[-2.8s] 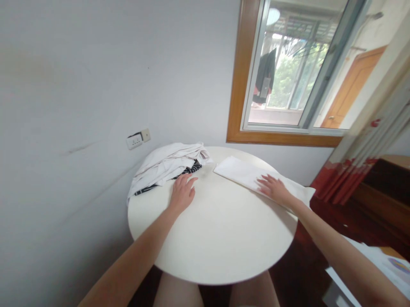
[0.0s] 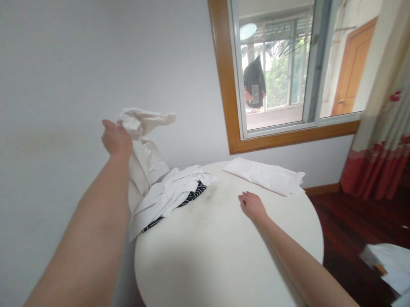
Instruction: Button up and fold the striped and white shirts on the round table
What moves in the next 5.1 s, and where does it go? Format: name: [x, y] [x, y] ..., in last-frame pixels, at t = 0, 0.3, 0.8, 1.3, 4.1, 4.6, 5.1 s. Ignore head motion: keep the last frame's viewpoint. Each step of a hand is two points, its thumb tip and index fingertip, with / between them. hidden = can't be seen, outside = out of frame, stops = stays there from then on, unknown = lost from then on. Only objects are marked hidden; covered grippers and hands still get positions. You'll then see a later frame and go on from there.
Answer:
white button-up collared shirt: [142, 153] [106, 150] [187, 269] [224, 269] hidden outside hidden
left hand: [120, 127]/[107, 123] [71, 75]/[45, 75] [222, 179]/[220, 178] [236, 180]/[229, 179] unknown
right hand: [244, 201]/[239, 198] [244, 202]/[239, 199] [252, 170]/[239, 173] [240, 180]/[238, 169] unknown

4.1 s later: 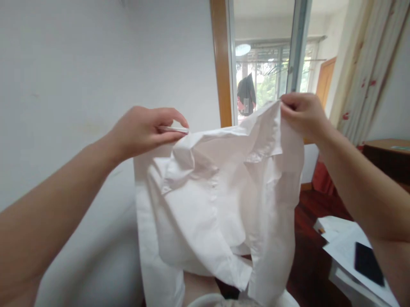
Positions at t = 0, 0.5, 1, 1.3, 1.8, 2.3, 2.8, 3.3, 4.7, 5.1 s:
white button-up collared shirt: [221, 209] [227, 209] [226, 182] [226, 211] [226, 233] [223, 224] [220, 217] [220, 219] [224, 217] [223, 217]
right hand: [273, 105]/[281, 118] [266, 114]/[265, 116] [310, 92]/[294, 97] [244, 135]/[244, 133] [228, 187]/[231, 183] [226, 178]/[227, 175] [214, 180]/[210, 179] [215, 181]/[214, 183] [227, 173]/[228, 172] [226, 178]/[222, 176]

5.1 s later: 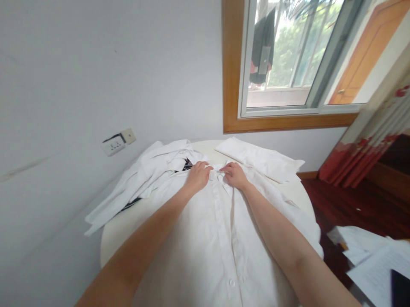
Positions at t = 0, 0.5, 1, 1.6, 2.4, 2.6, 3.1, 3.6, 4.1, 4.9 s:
white button-up collared shirt: [219, 237] [222, 245] [224, 244] [223, 244] [222, 243] [222, 242] [219, 251] [219, 263] [217, 255] [218, 251]
left hand: [208, 172]/[212, 168] [209, 177]/[213, 171] [210, 177]/[211, 175] [208, 176]/[212, 168] [214, 184]/[216, 175] [216, 185]/[217, 175] [213, 194]/[213, 181] [211, 195]/[211, 185] [210, 190]/[209, 184] [211, 186]/[212, 184]
right hand: [227, 175]/[221, 171] [223, 178]/[219, 176] [219, 173]/[218, 170] [222, 173]/[218, 170] [224, 175]/[220, 172] [223, 176]/[219, 172] [218, 185]/[216, 180] [217, 192]/[216, 183] [220, 187]/[217, 180] [218, 182]/[214, 180]

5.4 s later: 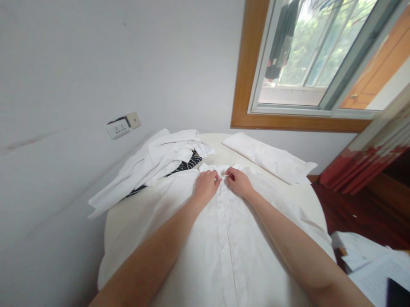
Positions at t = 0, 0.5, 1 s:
right hand: [231, 178]/[226, 176] [228, 174]/[228, 179] [224, 173]/[223, 170]

